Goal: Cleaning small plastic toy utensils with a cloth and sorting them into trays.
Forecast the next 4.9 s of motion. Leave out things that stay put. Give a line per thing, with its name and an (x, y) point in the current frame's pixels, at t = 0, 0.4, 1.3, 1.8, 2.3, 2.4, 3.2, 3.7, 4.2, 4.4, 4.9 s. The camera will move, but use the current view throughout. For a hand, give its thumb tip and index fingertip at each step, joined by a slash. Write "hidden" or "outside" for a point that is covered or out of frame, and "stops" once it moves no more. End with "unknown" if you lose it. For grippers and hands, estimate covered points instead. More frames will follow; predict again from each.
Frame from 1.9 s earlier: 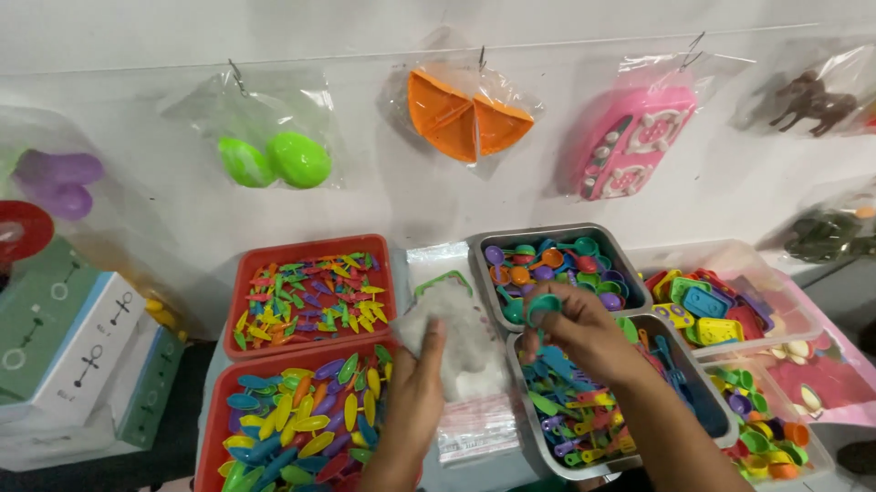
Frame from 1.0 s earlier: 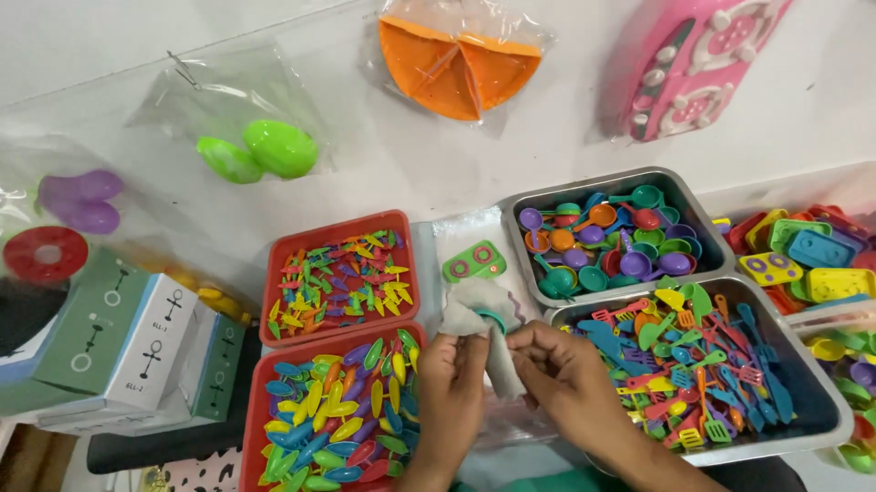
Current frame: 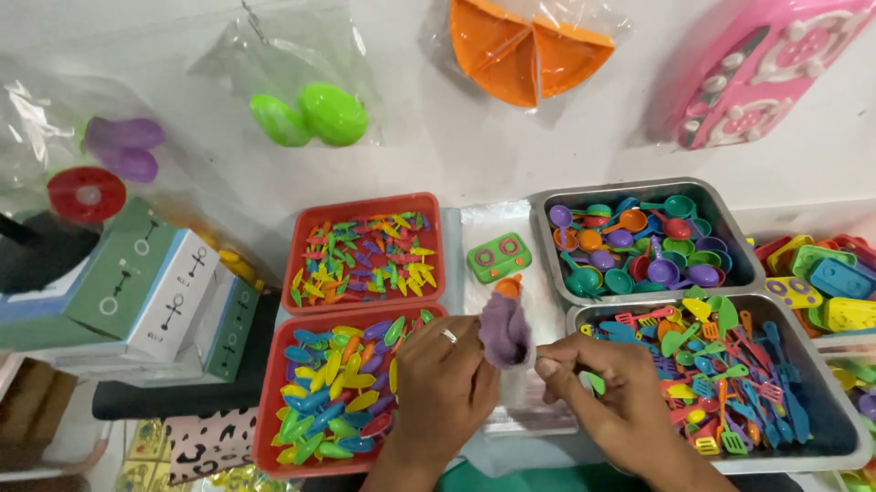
grey cloth with purple edge: (505, 333) (519, 316) (514, 326) (533, 334) (509, 330) (505, 314) (541, 354) (400, 285) (356, 288) (376, 286) (426, 297)
teal toy pan: (530, 317) (535, 320) hidden hidden hidden (530, 318) (577, 323) (640, 277) (513, 240) (508, 243) (508, 247)
left hand: (493, 354)/(501, 332) (522, 341)/(543, 343) (505, 349)/(503, 341) (513, 361)/(511, 345) (504, 343)/(500, 319) (511, 334)/(524, 328) (543, 365)/(538, 368) (403, 311)/(406, 297) (279, 279)/(342, 247) (358, 266)/(367, 268) (416, 268)/(420, 276)
right hand: (546, 373)/(535, 368) (543, 360)/(537, 358) (559, 354)/(553, 343) (575, 362)/(569, 341) (541, 375)/(532, 364) (538, 374)/(527, 363) (581, 338)/(569, 308) (641, 285)/(631, 268) (520, 241)/(523, 237) (514, 230)/(525, 226) (667, 290)/(658, 271)

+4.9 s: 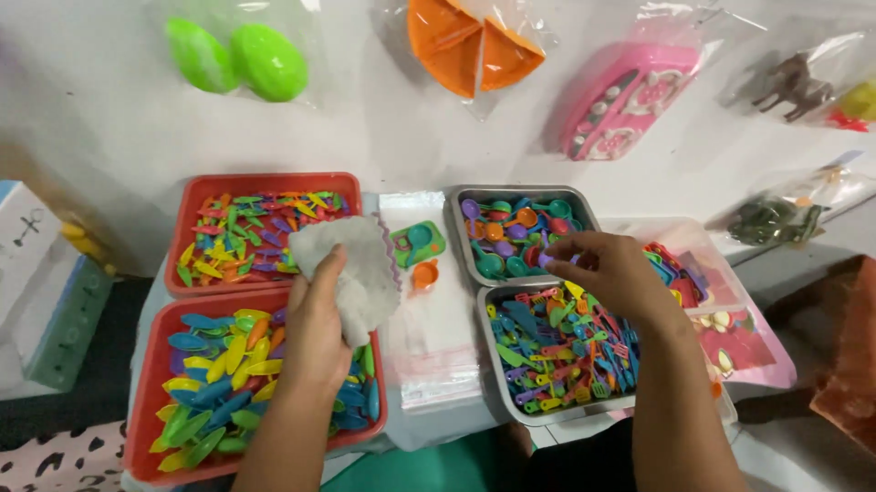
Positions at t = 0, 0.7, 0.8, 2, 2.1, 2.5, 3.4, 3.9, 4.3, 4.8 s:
grey cloth with purple edge: (350, 269) (362, 281) (361, 280) (461, 297) (443, 294) (438, 282) (466, 304) (462, 309) stops
bunch of green toy utensils: hidden (599, 282) (597, 284) (506, 328) (494, 317) (487, 318) (504, 320) (495, 325) (506, 335) (501, 324)
left hand: (345, 238)/(342, 249) (349, 264)/(353, 251) (348, 265)/(352, 251) (474, 304)/(475, 306) (461, 299)/(461, 299) (427, 276)/(437, 289) (474, 314)/(476, 314) (460, 314)/(462, 316) (471, 321)/(469, 305) (465, 314)/(466, 304)
right hand: (556, 270)/(549, 255) (596, 301)/(612, 279) (592, 305)/(608, 284) (498, 318)/(497, 305) (488, 311)/(482, 291) (480, 301)/(469, 277) (488, 295)/(486, 273) (484, 298)/(480, 280) (484, 310)/(458, 289) (485, 314)/(472, 285)

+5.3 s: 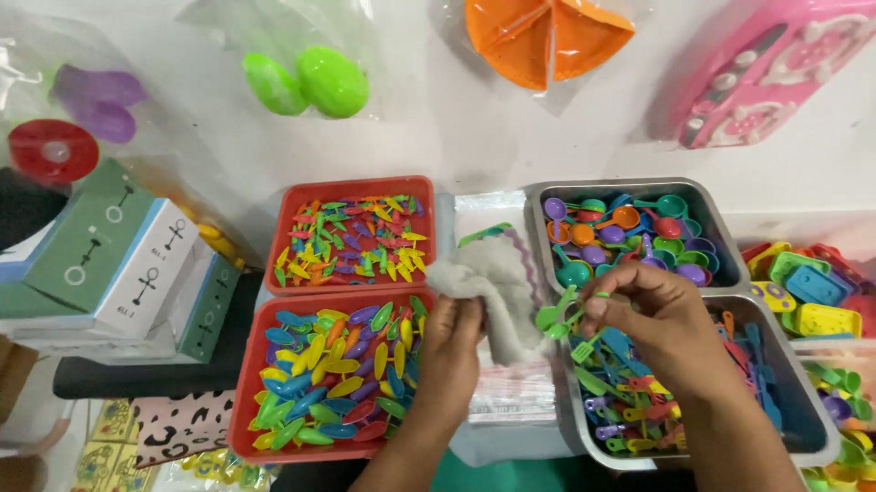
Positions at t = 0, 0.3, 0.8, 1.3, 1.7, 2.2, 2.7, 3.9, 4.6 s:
grey cloth with purple edge: (495, 291) (527, 305) (522, 326) (518, 312) (517, 323) (527, 320) (492, 297) (544, 346) (518, 305)
bunch of green toy utensils: (567, 317) (581, 282) (559, 314) (557, 297) (550, 307) (560, 277) (565, 275) (600, 340) (602, 317)
left hand: (477, 301)/(495, 284) (514, 320)/(529, 299) (527, 337)/(536, 322) (522, 324)/(528, 301) (525, 320)/(533, 316) (524, 322)/(526, 306) (490, 296)/(495, 279) (552, 350)/(544, 349) (513, 318)/(523, 302)
right hand: (594, 308)/(595, 301) (615, 282)/(623, 276) (568, 330)/(573, 319) (575, 316)/(577, 311) (562, 329)/(562, 322) (585, 304)/(583, 289) (578, 319)/(577, 311) (575, 332)/(567, 304) (617, 296)/(616, 287)

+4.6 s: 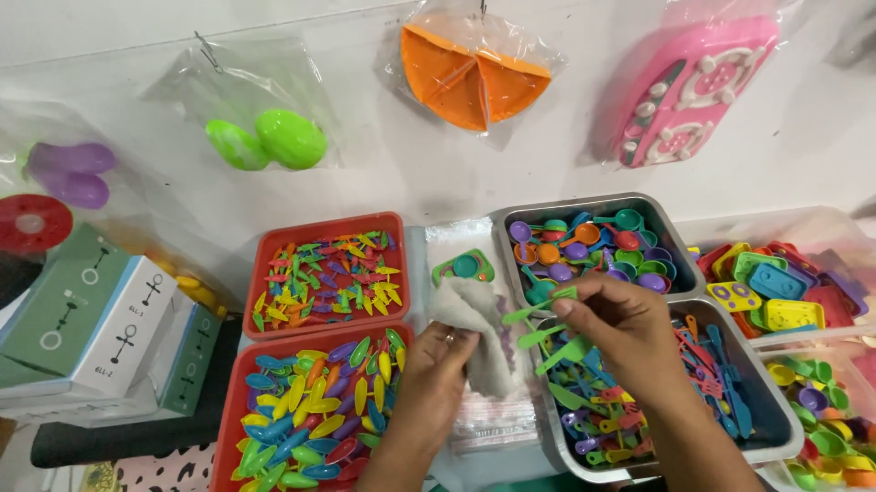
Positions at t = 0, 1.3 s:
bunch of green toy utensils: (550, 332) (506, 301)
right hand: (561, 311)/(559, 303) (529, 328)/(522, 317)

